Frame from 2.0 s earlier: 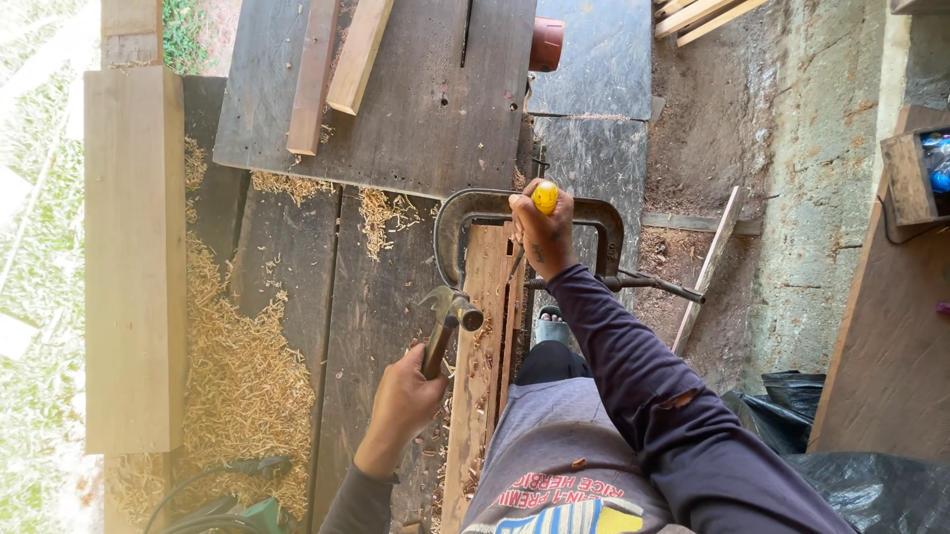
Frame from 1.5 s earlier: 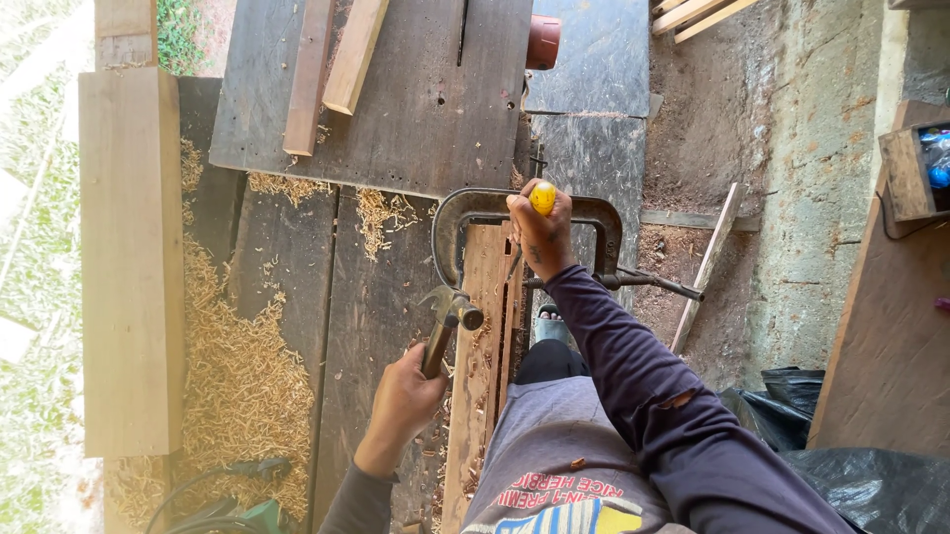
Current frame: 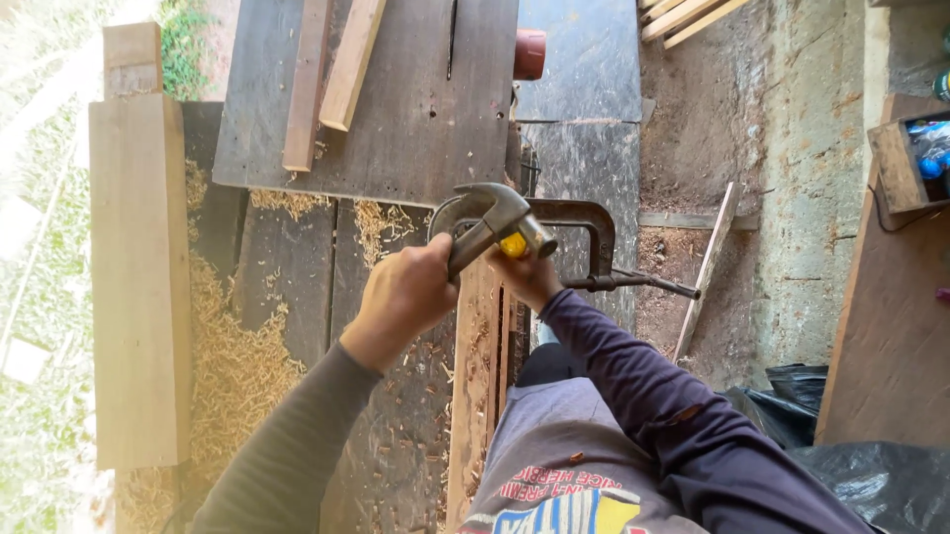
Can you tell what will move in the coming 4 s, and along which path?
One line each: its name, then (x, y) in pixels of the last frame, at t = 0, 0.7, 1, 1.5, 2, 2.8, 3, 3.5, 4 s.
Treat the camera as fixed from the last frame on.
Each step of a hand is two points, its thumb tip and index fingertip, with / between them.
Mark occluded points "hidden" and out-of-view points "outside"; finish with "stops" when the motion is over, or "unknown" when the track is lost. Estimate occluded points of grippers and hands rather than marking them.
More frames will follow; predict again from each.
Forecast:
metal claw hammer: (475, 239) (471, 243) (445, 183) (458, 197) (469, 211) (469, 240) (464, 235) (477, 252) (412, 295)
yellow-handled chisel: (512, 255) (511, 253) (511, 249) (510, 252) (510, 246) (511, 254) (510, 257) (519, 252) (495, 361)
left hand: (449, 269)/(442, 266) (441, 263)/(430, 264) (432, 232)/(414, 228) (427, 232)/(418, 228) (439, 245)/(429, 242) (436, 271)/(435, 268) (442, 262)/(436, 259) (450, 284)/(443, 278) (415, 341)/(406, 338)
right hand: (491, 254)/(493, 249) (488, 240)/(490, 241) (484, 236)/(492, 246) (484, 236)/(491, 245) (486, 237)/(494, 240) (489, 246)/(489, 243) (488, 243)/(491, 243) (492, 231)/(494, 232) (483, 343)/(465, 333)

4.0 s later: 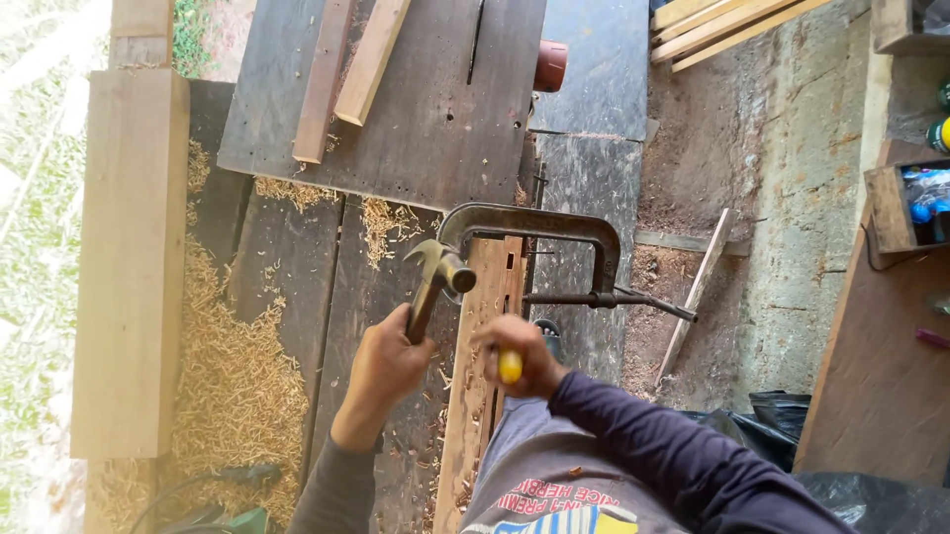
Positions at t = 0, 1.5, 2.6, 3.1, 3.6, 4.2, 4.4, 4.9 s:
metal claw hammer: (427, 292) (435, 339) (438, 337) (440, 338) (443, 334) (474, 200) (495, 236) (500, 236)
yellow-handled chisel: (505, 366) (537, 234) (536, 236) (536, 237) (537, 238) (531, 248) stops
left hand: (428, 339)/(418, 335) (434, 387)/(426, 384) (434, 386)/(424, 383) (435, 385)/(427, 382) (437, 381)/(431, 375) (460, 246)/(448, 240) (463, 265)/(458, 259) (467, 252)/(460, 249)
right hand: (493, 346)/(477, 335) (517, 211)/(526, 226) (514, 214)/(523, 228) (515, 214)/(524, 228) (514, 215)/(522, 229) (509, 231)/(510, 230) (503, 236)/(504, 234) (503, 241)/(507, 243)

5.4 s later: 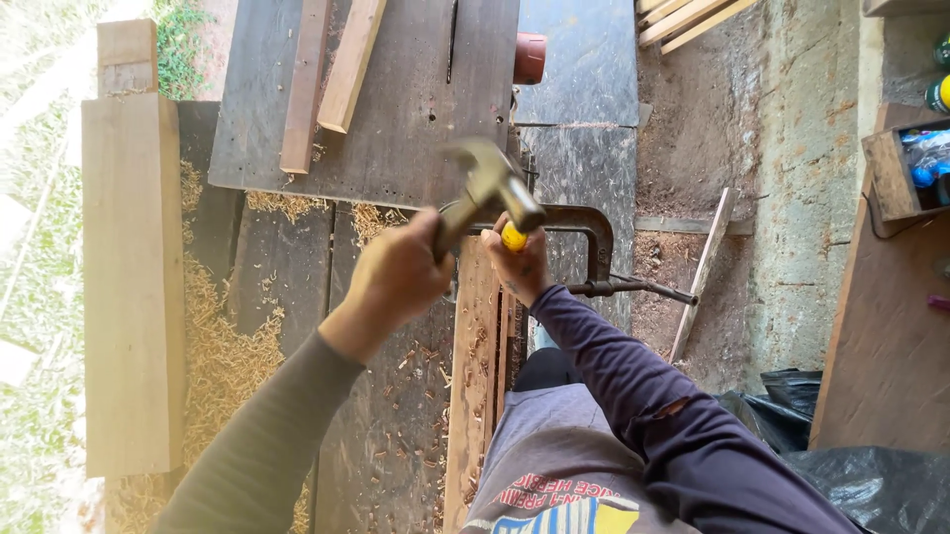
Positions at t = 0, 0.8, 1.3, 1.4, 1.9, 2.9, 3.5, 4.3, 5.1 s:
metal claw hammer: (462, 212) (470, 229) (466, 224) (461, 209) (475, 245) (417, 355) (395, 425) (413, 472) (412, 463)
yellow-handled chisel: (512, 248) (511, 248) (511, 248) (512, 245) (517, 254) (500, 210) (533, 306) (575, 374) (567, 276)
left hand: (445, 246)/(434, 236) (433, 261)/(429, 255) (435, 260)/(431, 253) (438, 250)/(432, 243) (440, 262)/(434, 260) (422, 395)/(414, 393) (407, 462)/(400, 459) (439, 482)/(436, 486) (438, 510)/(426, 500)
right hand: (491, 233)/(493, 231) (490, 244)/(490, 247) (490, 244)/(494, 246) (489, 237)/(492, 236) (494, 245)/(494, 248) (479, 187)/(490, 195) (531, 312)/(511, 265) (573, 382)/(556, 356) (538, 257)/(550, 270)

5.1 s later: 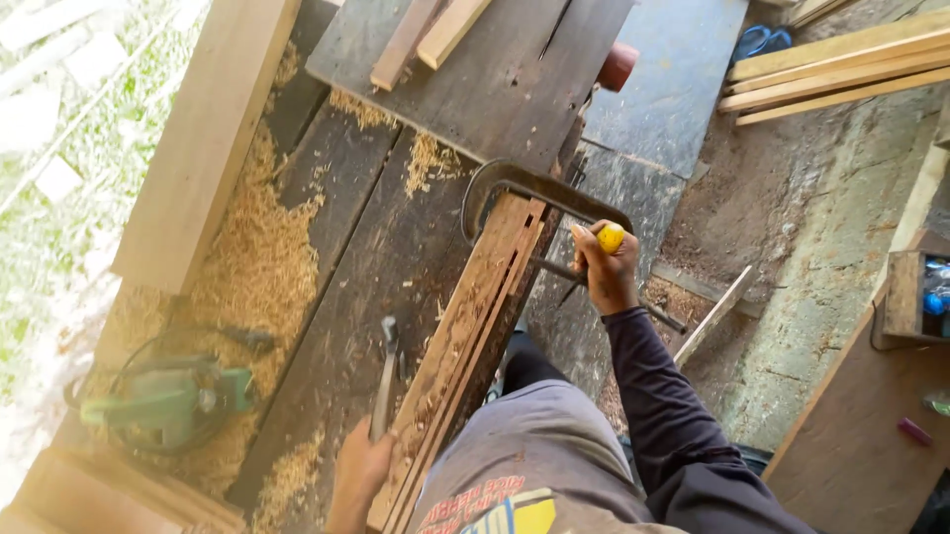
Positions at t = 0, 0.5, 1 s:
yellow-handled chisel: (595, 258) (561, 210) (558, 206)
left hand: (391, 432)/(382, 421) (384, 453)/(371, 433) (384, 451)/(370, 435)
right hand: (576, 231)/(582, 247) (543, 187)/(547, 202) (544, 181)/(550, 196)

